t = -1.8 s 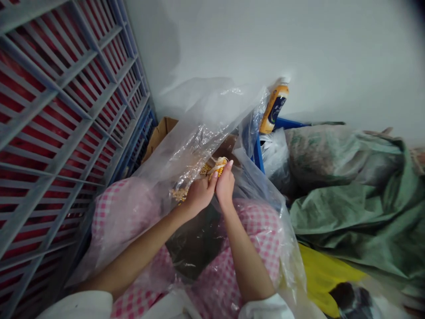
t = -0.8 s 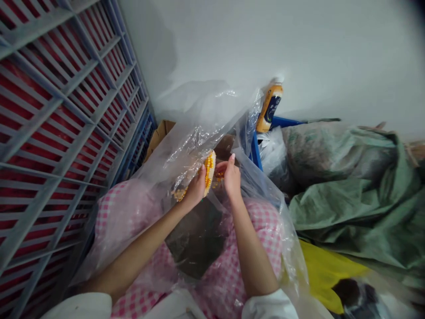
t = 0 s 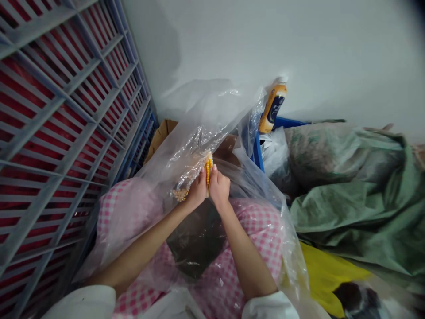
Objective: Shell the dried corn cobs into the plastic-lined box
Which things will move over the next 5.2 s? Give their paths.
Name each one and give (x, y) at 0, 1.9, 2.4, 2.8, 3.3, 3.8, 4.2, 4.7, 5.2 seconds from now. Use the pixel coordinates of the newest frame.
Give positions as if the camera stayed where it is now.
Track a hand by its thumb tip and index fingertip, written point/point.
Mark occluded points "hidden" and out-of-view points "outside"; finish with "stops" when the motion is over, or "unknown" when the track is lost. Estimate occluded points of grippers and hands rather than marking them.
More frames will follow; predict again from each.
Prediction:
slender dried corn cob: (209, 172) hidden (218, 174) (218, 175) (212, 169) (213, 169) (212, 172) (208, 171) (219, 170)
right hand: (215, 166)/(206, 178) (242, 154)/(224, 166) (230, 157)/(222, 173) (237, 155)/(220, 171) (219, 163)/(210, 177) (223, 157)/(211, 175) (228, 156)/(213, 174) (215, 162)/(209, 176) (233, 156)/(220, 165)

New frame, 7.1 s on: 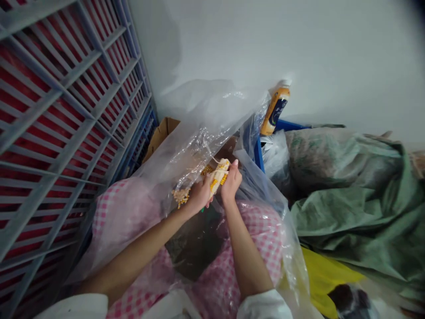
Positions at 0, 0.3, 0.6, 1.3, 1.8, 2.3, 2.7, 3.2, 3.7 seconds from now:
slender dried corn cob: (218, 176) (215, 170) (215, 170) (219, 169) (224, 173) (223, 184) (220, 185) (229, 173) (229, 183)
left hand: (207, 172)/(216, 191) (209, 171)/(214, 180) unknown
right hand: (235, 161)/(224, 174) (236, 159)/(220, 164) (226, 164)/(213, 173) (225, 166)/(212, 171) (260, 158)/(233, 161) (260, 158)/(231, 171) (247, 160)/(231, 180) (259, 167)/(240, 165) (249, 181)/(240, 179)

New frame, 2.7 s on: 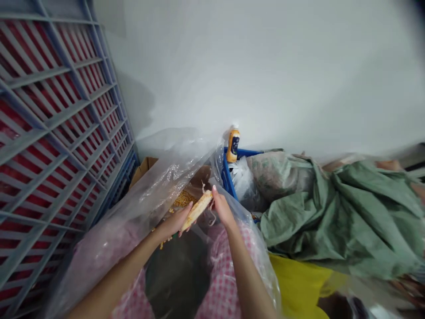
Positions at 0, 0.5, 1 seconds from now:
slender dried corn cob: (197, 210) (200, 198) (202, 205)
left hand: (195, 202)/(195, 223) (189, 194)/(187, 211) (194, 201)/(190, 214)
right hand: (214, 186)/(206, 205) (217, 189)/(207, 190) (215, 201)/(210, 201)

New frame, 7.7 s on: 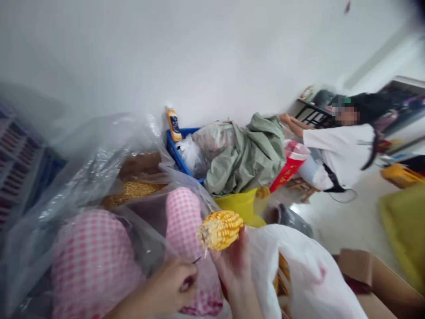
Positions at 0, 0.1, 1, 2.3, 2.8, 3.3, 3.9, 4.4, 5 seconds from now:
plump yellow corn cob: (220, 230) (201, 218) (148, 196) (126, 198) (117, 200) (114, 200) (117, 201) (119, 203) (122, 205)
small green-handled screwdriver: (195, 262) (195, 262) hidden (145, 211) (133, 214) (115, 220) (131, 216) stops
left hand: (189, 288)/(188, 295) (192, 289)/(194, 293) (137, 177)/(145, 189) (119, 181)/(133, 184) (110, 183)/(124, 186) (105, 184)/(121, 185) (107, 186)/(122, 187) (109, 187)/(124, 191) (111, 190)/(124, 193)
right hand: (241, 224)/(225, 215) (219, 213)/(210, 209) (135, 212)/(139, 206) (143, 207)/(143, 219) unknown

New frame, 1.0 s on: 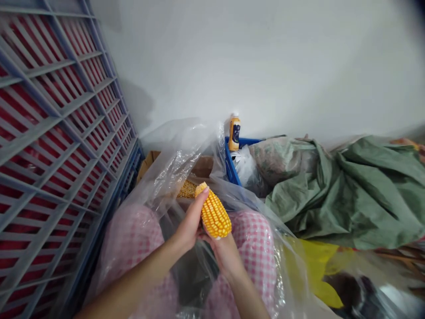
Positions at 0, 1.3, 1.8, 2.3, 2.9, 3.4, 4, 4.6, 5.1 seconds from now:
plump yellow corn cob: (214, 214) (187, 202) (179, 200) (177, 199) (179, 201) (179, 203) (181, 205) (178, 199) (180, 197)
small green-handled screwdriver: hidden (206, 227) (200, 233) (191, 242) (191, 225) (191, 225) (192, 225) (188, 219) (195, 210)
left hand: (209, 189)/(212, 204) (185, 182)/(195, 189) (177, 181)/(187, 188) (173, 182)/(185, 186) (174, 183)/(185, 188) (175, 185)/(185, 191) (175, 187)/(184, 193) (168, 186)/(177, 187) (169, 183)/(177, 185)
right hand: (200, 228)/(202, 220) (205, 223)/(201, 234) unknown

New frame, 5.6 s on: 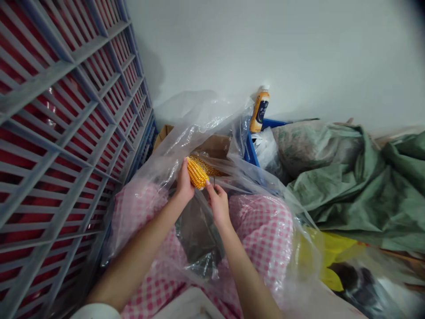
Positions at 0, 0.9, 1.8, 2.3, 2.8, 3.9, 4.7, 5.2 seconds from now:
small green-handled screwdriver: (214, 183) (214, 180) (212, 182) (213, 183) (214, 184) (208, 187) (209, 189) (206, 199)

